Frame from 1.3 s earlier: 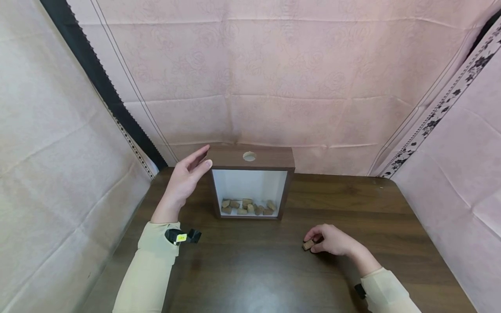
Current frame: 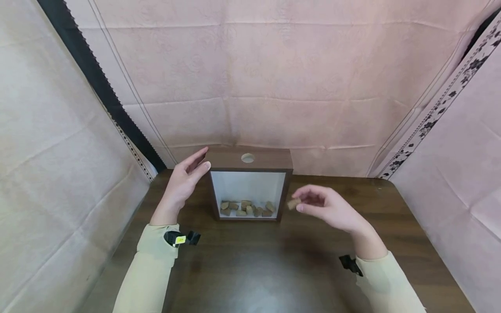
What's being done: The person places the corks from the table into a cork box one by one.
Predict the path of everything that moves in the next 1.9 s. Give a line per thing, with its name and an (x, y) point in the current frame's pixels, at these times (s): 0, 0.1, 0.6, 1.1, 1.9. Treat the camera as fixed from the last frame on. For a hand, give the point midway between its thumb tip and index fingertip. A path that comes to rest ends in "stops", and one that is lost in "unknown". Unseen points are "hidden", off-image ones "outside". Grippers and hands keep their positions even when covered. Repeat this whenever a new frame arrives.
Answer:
tan cork: (294, 203) (289, 192) (265, 163) (252, 152) (252, 154)
right hand: (294, 204) (289, 193) (267, 163) (253, 150) (251, 153)

